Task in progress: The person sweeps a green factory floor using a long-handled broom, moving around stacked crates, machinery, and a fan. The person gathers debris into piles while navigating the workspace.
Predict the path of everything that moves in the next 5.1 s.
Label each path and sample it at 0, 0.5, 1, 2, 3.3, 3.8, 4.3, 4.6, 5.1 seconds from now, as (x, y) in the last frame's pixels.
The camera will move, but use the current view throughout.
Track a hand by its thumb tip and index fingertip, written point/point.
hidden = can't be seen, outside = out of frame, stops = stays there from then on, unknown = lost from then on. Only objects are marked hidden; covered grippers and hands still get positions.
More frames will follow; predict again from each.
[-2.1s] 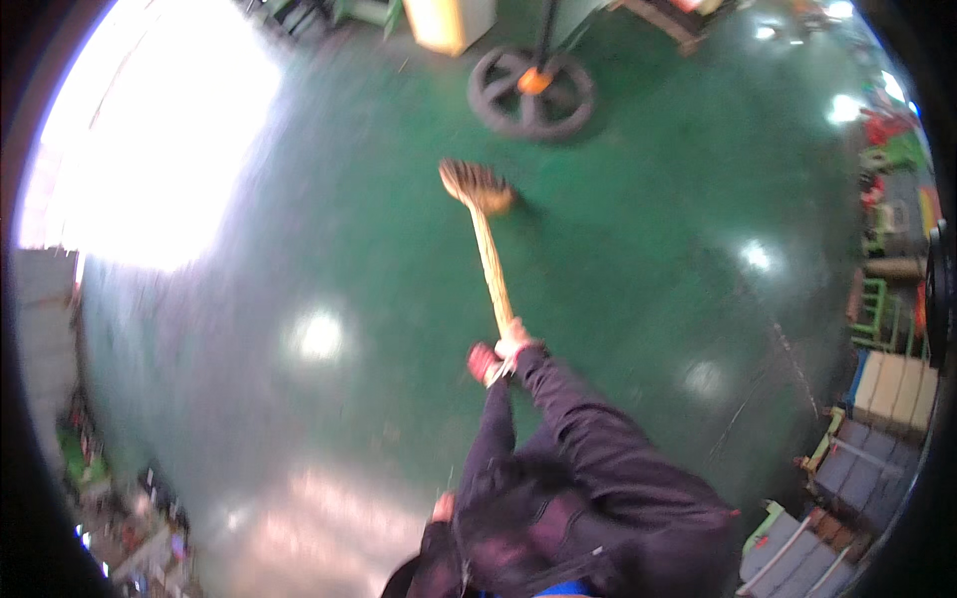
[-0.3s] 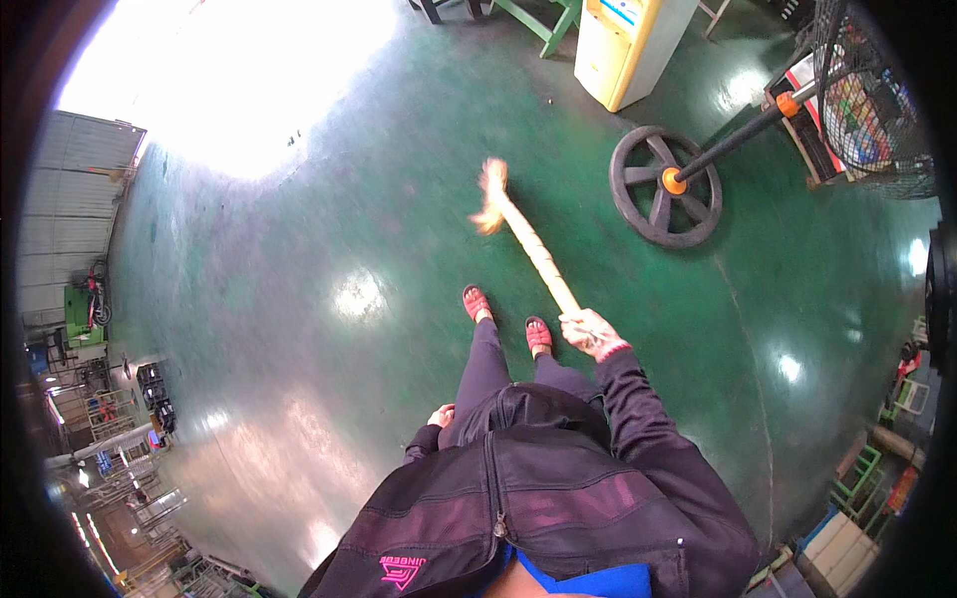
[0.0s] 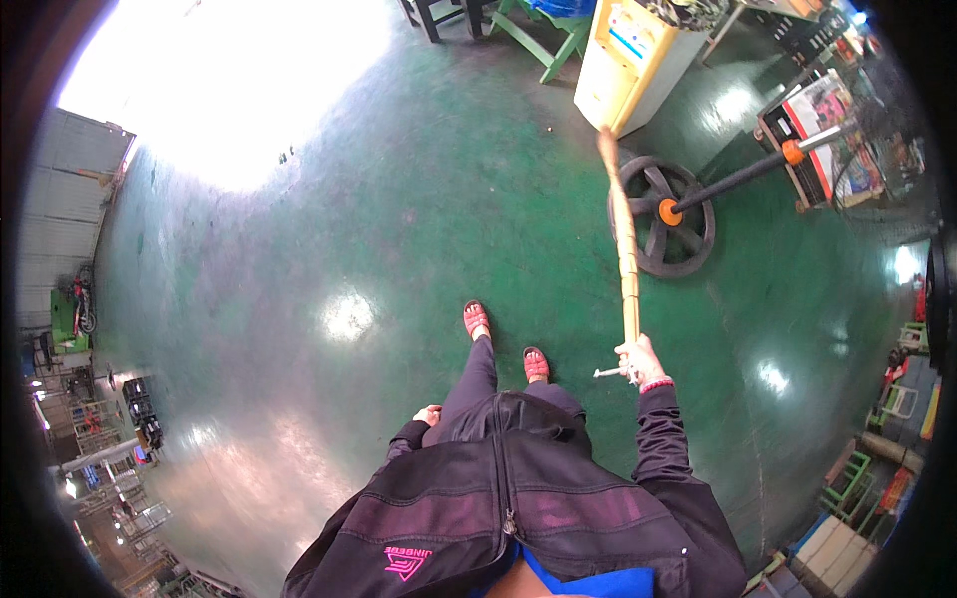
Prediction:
straw broom with yellow handle: (624, 232) (433, 251) (443, 176) (482, 67) (472, 14) (348, 70) (383, 15) outside (428, 15)
left hand: (438, 412)/(441, 407) (407, 419)/(413, 414) (408, 375)/(414, 372) (419, 270)/(421, 269) (352, 185)/(357, 186) (343, 186)/(347, 186) (345, 159)/(350, 159) (345, 127)/(350, 126) (334, 100)/(339, 102)
right hand: (618, 347)/(627, 344) (467, 335)/(470, 335) (505, 282)/(513, 273) (525, 125)/(533, 123) (481, 46)/(482, 46) (367, 93)/(373, 92) (406, 35)/(413, 32) (444, 18)/(445, 17) (412, 41)/(413, 42)

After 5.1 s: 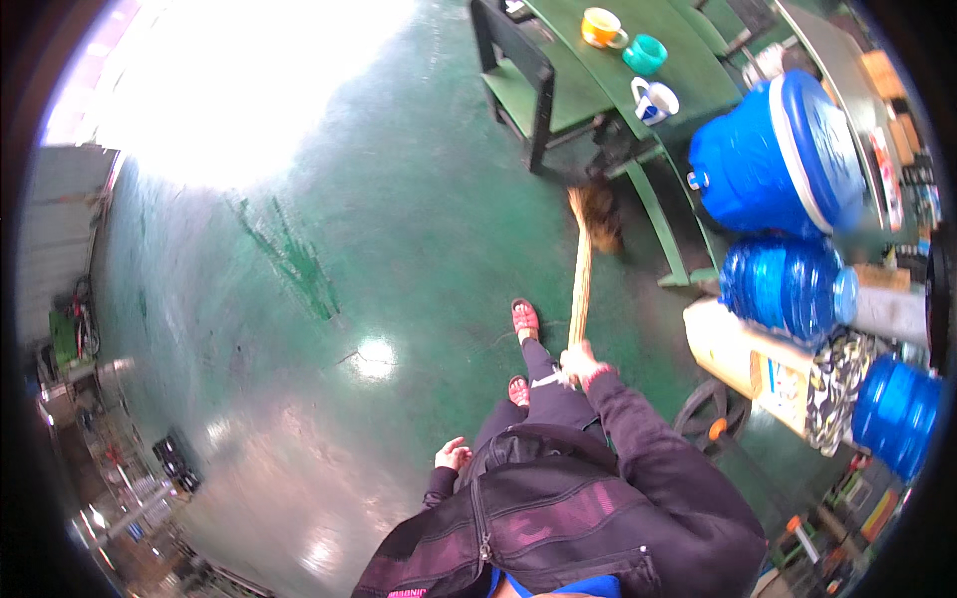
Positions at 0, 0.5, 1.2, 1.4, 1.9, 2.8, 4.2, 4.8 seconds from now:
straw broom with yellow handle: (583, 266) (410, 236) (374, 195) (303, 225) (330, 64) (283, 78) outside outside
left hand: (460, 447)/(461, 436) (423, 393)/(427, 387) (367, 395)/(368, 386) (372, 394)/(374, 385) (333, 260)/(335, 253) (307, 206)/(311, 200) (287, 60)/(293, 60) (276, 77)/(282, 76)
right hand: (563, 353)/(565, 354) (488, 310)/(488, 313) (388, 261)/(392, 263) (357, 258)/(358, 261) (375, 111)/(384, 104) (326, 91)/(331, 90) outside (339, 10)/(341, 12)

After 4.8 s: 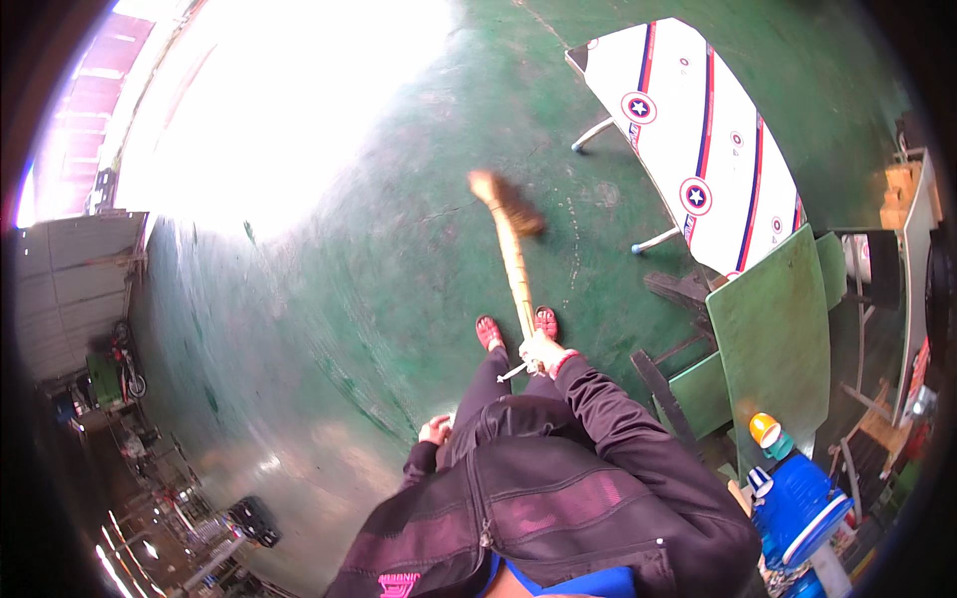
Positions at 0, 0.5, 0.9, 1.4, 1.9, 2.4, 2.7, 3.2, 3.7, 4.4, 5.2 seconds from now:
straw broom with yellow handle: (511, 254) (489, 174) (538, 97) (377, 80) outside outside outside outside outside outside (797, 111)
left hand: (445, 427)/(448, 415) (438, 325)/(441, 320) (405, 299)/(409, 294) (392, 231)/(396, 228) (409, 107)/(415, 108) (410, 78)/(416, 79) (412, 68)/(418, 69) outside outside outside outside
right hand: (519, 344)/(524, 351) (555, 280)/(565, 274) (529, 164)/(531, 165) (423, 115)/(424, 120) outside outside outside outside outside outside (763, 68)/(765, 72)

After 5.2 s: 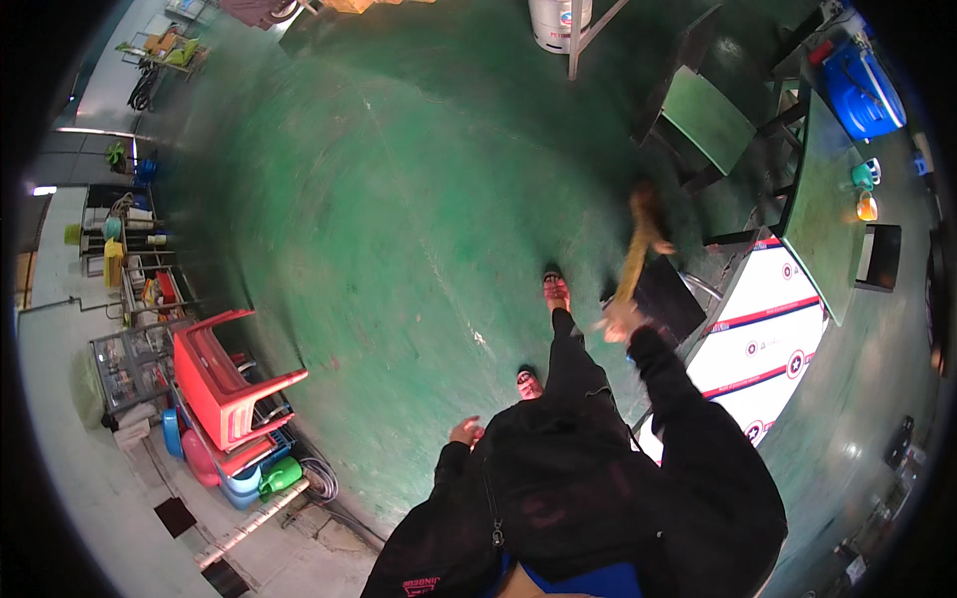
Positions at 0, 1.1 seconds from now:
straw broom with yellow handle: (637, 254) (593, 118)
left hand: (471, 424)/(469, 410) (410, 304)/(413, 296)
right hand: (611, 325)/(617, 322) (583, 182)/(588, 184)

